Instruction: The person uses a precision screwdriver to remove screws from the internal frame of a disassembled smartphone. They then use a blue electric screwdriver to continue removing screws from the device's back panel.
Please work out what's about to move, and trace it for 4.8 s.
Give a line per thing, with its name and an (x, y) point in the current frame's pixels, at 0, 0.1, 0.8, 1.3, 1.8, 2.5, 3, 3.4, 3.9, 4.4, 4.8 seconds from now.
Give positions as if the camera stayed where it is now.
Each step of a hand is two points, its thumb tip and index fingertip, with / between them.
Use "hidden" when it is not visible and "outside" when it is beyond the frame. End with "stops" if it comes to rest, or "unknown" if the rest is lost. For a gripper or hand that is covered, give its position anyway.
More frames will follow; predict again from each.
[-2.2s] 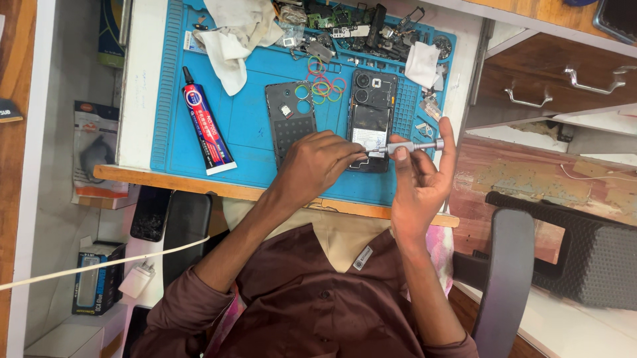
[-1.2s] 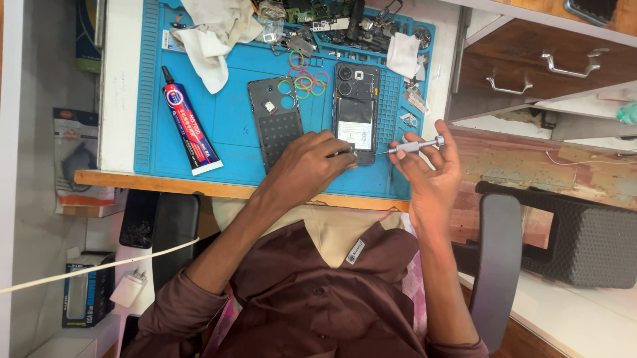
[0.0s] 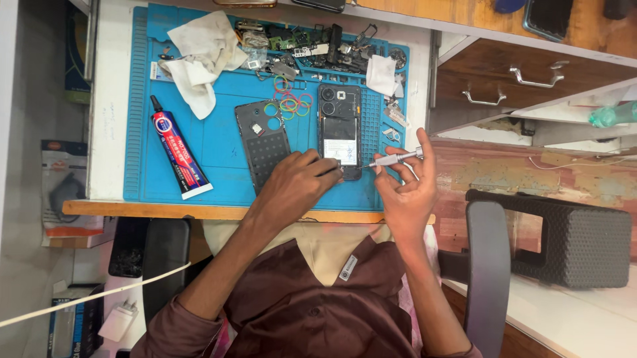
silver precision screwdriver: (393, 159) (394, 158) (366, 169) (367, 168) (363, 170) (370, 166) (372, 159) (373, 159) (369, 155) (380, 155) (380, 156)
left hand: (330, 185)/(336, 176) (330, 184)/(336, 176) (335, 183)/(333, 174) (334, 183)/(333, 169) (331, 177)/(333, 169) (333, 175)/(330, 168) (331, 177)/(328, 171) (328, 177)/(329, 167) (327, 175)/(331, 167) (336, 169)/(336, 165) (330, 173)/(339, 163)
right hand: (380, 172)/(419, 131) (379, 171)/(420, 131) (367, 176)/(377, 151) (377, 175)/(376, 147) (378, 178)/(372, 152) (369, 171)/(384, 143) (359, 164)/(399, 129) (360, 165)/(401, 129) (359, 163)/(396, 125) (370, 161)/(410, 127) (369, 161)/(411, 127)

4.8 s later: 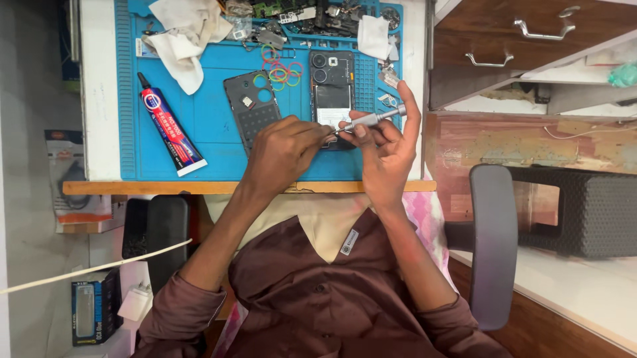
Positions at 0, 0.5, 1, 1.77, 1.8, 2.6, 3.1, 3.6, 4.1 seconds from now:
silver precision screwdriver: (370, 119) (371, 119) (377, 118) (373, 116) (373, 117) (353, 128) (356, 125) (344, 137) (341, 137)
left hand: (321, 141)/(329, 131) (323, 142)/(327, 131) (323, 140)/(325, 130) (322, 146)/(323, 135) (322, 145)/(323, 135) (322, 147)/(323, 136) (323, 152)/(325, 145) (316, 149)/(323, 141) (317, 146)/(320, 135)
right hand: (359, 125)/(402, 87) (358, 125)/(401, 86) (363, 123)/(410, 86) (353, 119)/(386, 84) (353, 119)/(386, 84) (339, 133)/(355, 99) (343, 131)/(365, 93) (353, 143)/(342, 115) (356, 146)/(342, 115)

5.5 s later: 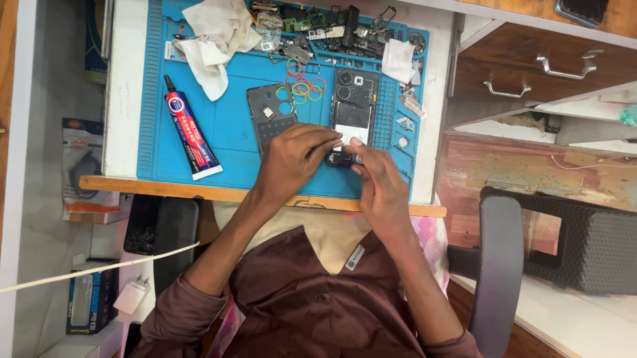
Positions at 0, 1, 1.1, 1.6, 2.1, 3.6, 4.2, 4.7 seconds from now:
silver precision screwdriver: (353, 158) (383, 141) (383, 141) (413, 145) (413, 153) (385, 164) stops
left hand: (331, 143)/(335, 135) (339, 154)/(343, 146) (338, 154)/(343, 146) (339, 157)/(344, 149) (343, 165)/(346, 156) (347, 180)/(353, 170) (342, 158)/(344, 151) (344, 162)/(342, 154)
right hand: (365, 167)/(356, 138) (370, 146)/(421, 110) (371, 146)/(421, 110) (402, 144)/(444, 113) (402, 154)/(438, 124) (397, 172)/(394, 145) (397, 171)/(392, 146) (391, 167)/(400, 135)

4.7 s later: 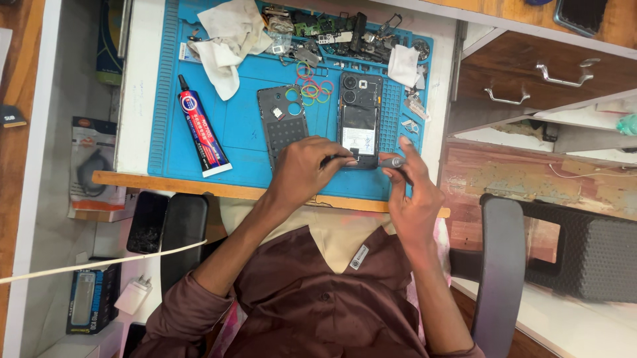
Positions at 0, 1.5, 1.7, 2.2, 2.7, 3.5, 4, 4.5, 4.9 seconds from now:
silver precision screwdriver: (390, 162) (399, 149) (393, 143) (389, 145) (388, 146) (368, 153) stops
left hand: (349, 162)/(348, 154) (347, 155)/(344, 149) (340, 147)/(338, 140) (342, 150)/(339, 145) (342, 152)/(338, 147) (343, 169)/(345, 164) (345, 173)/(344, 165) (345, 171)/(346, 165) (326, 150)/(326, 141)
right hand: (396, 167)/(405, 136) (385, 152)/(431, 119) (383, 141)/(411, 114) (376, 143)/(405, 115) (375, 144)/(407, 114) (362, 156)/(374, 127) (374, 156)/(385, 125) (375, 159)/(382, 126) (367, 163)/(372, 134)

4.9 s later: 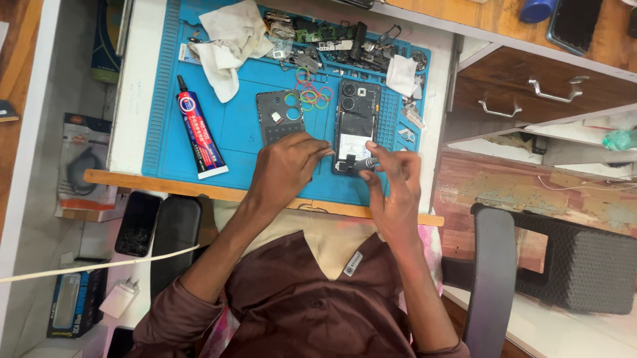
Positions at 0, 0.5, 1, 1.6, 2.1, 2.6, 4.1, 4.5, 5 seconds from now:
silver precision screwdriver: (366, 162) (359, 167) (374, 156) (367, 150) (377, 145) (373, 145) (348, 161) stops
left hand: (325, 157)/(325, 148) (330, 161)/(326, 155) (334, 165)/(330, 159) (331, 164)/(330, 158) (333, 160)/(325, 157) (327, 154)/(325, 151) (311, 132)/(301, 128) (307, 132)/(305, 126) (328, 168)/(327, 163)
right hand: (366, 171)/(372, 144) (370, 172)/(360, 147) (367, 161)/(399, 127) (356, 156)/(395, 120) (368, 145)/(400, 114) (361, 145)/(392, 114) (358, 169)/(346, 142) (347, 165)/(349, 137) (354, 165)/(352, 136)

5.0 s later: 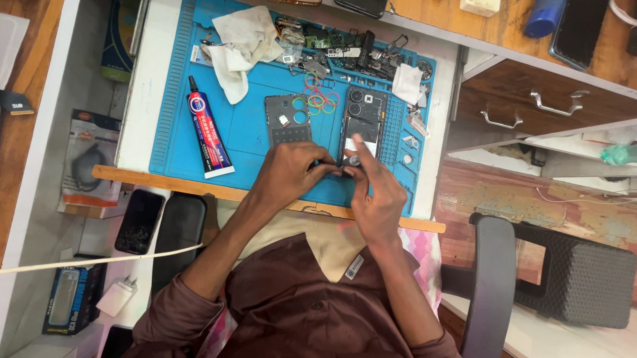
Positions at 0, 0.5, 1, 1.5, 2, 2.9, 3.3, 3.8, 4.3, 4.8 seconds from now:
silver precision screwdriver: (352, 162) (370, 155) (367, 157) (372, 165) (362, 167) (357, 159) (362, 161) (362, 161) (363, 174) (355, 164)
left hand: (333, 169)/(332, 164) (334, 166)/(333, 159) (333, 166)/(332, 158) (337, 185)/(339, 147) (336, 185)/(337, 151) (337, 182)/(338, 153) (336, 181)/(338, 155) (338, 182)/(338, 155) (319, 157)/(297, 108) (320, 156)/(300, 101)
right hand: (359, 166)/(359, 137) (361, 161)/(401, 131) (359, 162)/(396, 130) (371, 172)/(398, 141) (364, 172)/(376, 144) (360, 172)/(362, 138) (359, 171)/(370, 136) (361, 170)/(374, 133) (365, 181)/(345, 160) (362, 176)/(343, 155)

